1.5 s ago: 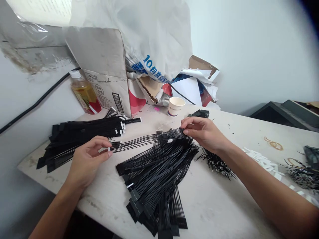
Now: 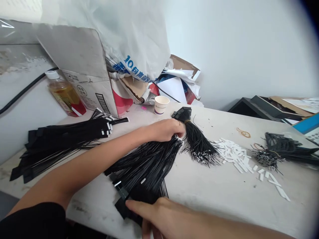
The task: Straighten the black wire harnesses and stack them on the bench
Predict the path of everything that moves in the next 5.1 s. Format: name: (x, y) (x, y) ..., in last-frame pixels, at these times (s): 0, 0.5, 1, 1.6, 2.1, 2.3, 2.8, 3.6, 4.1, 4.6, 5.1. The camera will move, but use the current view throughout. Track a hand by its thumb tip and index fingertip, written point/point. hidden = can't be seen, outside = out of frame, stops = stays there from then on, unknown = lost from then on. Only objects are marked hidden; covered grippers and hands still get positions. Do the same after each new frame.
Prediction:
black wire harness: (152, 169) (121, 135) (94, 106) (156, 108) (154, 119) (156, 122) (154, 119) (143, 156) (136, 155) hidden hidden
black wire harness: (63, 156) (63, 156) (63, 156) (63, 156) (63, 156) (63, 156) (63, 156) (63, 156) (63, 156) (63, 156) (68, 150)
left hand: (171, 132)/(179, 141) (138, 129)/(140, 132) (71, 117)/(73, 113) (112, 123)/(109, 119) (134, 131)/(131, 127) (133, 131)/(130, 124) (127, 128)/(128, 123) (115, 178)/(115, 178) (106, 171)/(104, 173) (34, 147)/(32, 147) (48, 144)/(39, 146)
right hand: outside/(120, 219) (121, 136)/(115, 139) (104, 99)/(102, 102) (174, 94)/(175, 93) (187, 100)/(189, 99) (183, 112)/(187, 113) (187, 110)/(185, 113) (168, 129)/(169, 130) (154, 128)/(156, 130) (100, 145)/(103, 142) (106, 151)/(108, 146)

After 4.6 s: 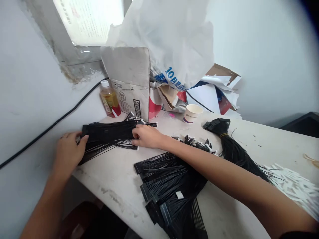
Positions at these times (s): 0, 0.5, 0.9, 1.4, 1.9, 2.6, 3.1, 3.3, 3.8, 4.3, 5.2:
black wire harness: (107, 146) (111, 142) (120, 135) (157, 136) (170, 143) (172, 165) hidden hidden hidden hidden hidden
black wire harness: hidden hidden hidden hidden hidden hidden hidden (114, 129) (114, 130) (133, 128) (158, 131)
left hand: (88, 135)/(86, 135) (96, 134)/(90, 134) (90, 134)/(84, 129) (124, 146)/(119, 141) (143, 157)/(138, 157) (145, 185)/(136, 190) (122, 155)/(113, 164) (92, 133)/(86, 137) (98, 133)/(89, 135) (95, 130)/(88, 127) (131, 141)/(125, 138)
right hand: (133, 142)/(135, 139) (138, 149)/(139, 144) (151, 138)/(157, 135) (197, 127)/(199, 126) (202, 126)/(206, 124) (204, 145)/(206, 144) (172, 137)/(173, 134) (146, 132)/(146, 129) (144, 128)/(142, 127) (174, 119)/(179, 116) (195, 124)/(199, 121)

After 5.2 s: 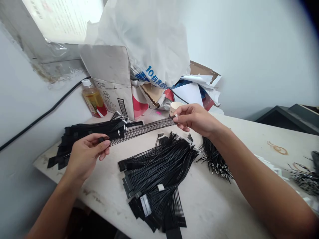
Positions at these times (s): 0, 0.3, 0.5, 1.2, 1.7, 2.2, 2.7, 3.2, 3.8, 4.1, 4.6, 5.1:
black wire harness: (140, 130) (140, 132) (141, 132) (142, 131) (143, 131) (142, 133) (146, 134) (150, 140) (157, 157) (156, 156) hidden hidden
left hand: (113, 141)/(108, 138) (111, 143)/(106, 139) (110, 143)/(106, 138) (108, 141)/(105, 135) (115, 143)/(110, 140) (109, 144)/(106, 139) (115, 147)/(111, 143) (119, 153)/(116, 150) (131, 171)/(130, 170) (103, 148)/(101, 151) (72, 140)/(69, 140) (66, 139)/(61, 136)
right hand: (172, 122)/(176, 118) (173, 125)/(176, 121) (175, 125)/(178, 121) (175, 119)/(178, 118) (173, 117)/(173, 115) (177, 122)/(175, 120) (179, 122)/(178, 119) (181, 126)/(181, 123) (186, 138)/(184, 136) (168, 129)/(170, 131) (124, 124)/(122, 122) (127, 122)/(125, 121)

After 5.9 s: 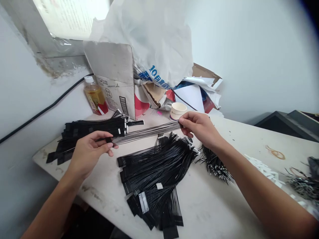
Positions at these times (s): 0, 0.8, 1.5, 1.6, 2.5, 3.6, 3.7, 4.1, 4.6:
black wire harness: (146, 133) (149, 138) (150, 140) (150, 140) (148, 150) hidden hidden hidden hidden
black wire harness: hidden hidden hidden hidden hidden (85, 122) (83, 118) (121, 128) (139, 133)
left hand: (117, 144)/(111, 137) (123, 149)/(120, 143) (123, 151)/(121, 145) (124, 152)/(121, 146) (117, 154)/(117, 152) unknown
right hand: (176, 118)/(181, 123) (179, 125)/(181, 126) (180, 129)/(182, 128) (181, 129)/(183, 128) (167, 130)/(169, 132) (112, 121)/(106, 116) (115, 117)/(111, 111) (160, 120)/(159, 116) (177, 122)/(178, 123)

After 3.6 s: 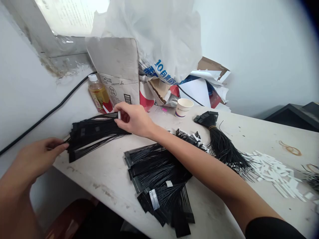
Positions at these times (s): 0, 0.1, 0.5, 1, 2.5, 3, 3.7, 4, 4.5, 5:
black wire harness: (92, 121) (90, 117) (128, 127) (146, 131) (158, 141) (157, 146) (155, 148) hidden hidden hidden
right hand: (118, 119)/(113, 114) (121, 115)/(117, 109) (169, 117)/(167, 113) (187, 119)/(187, 120) (186, 125)/(188, 127) (185, 132)/(187, 133) (141, 135)/(138, 135) (130, 135)/(126, 137) (135, 131)/(132, 132) (134, 130)/(133, 129)

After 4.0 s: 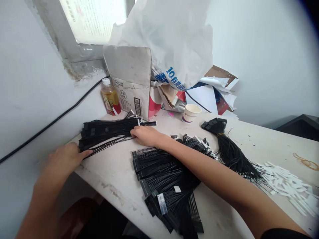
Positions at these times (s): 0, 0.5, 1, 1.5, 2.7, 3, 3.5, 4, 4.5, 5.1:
black wire harness: hidden hidden (111, 132) (112, 133) (125, 127) (146, 136) (155, 134) (165, 135) (164, 142) (157, 136)
left hand: (92, 147)/(79, 157) (92, 155)/(85, 159) (85, 139)/(84, 138) (85, 137)/(86, 138) (93, 138)/(94, 130) (115, 147)/(113, 137) (120, 145)/(116, 139) (130, 147)/(128, 144) (137, 151)/(139, 147) (130, 145)/(128, 147)
right hand: (138, 136)/(134, 138) (143, 133)/(140, 134) (142, 132)/(141, 131) (142, 132)/(140, 129) (156, 124)/(162, 123) (181, 129)/(186, 130) (193, 124)/(199, 122) (197, 129)/(204, 124) (194, 126)/(196, 125) (192, 120)/(195, 118)

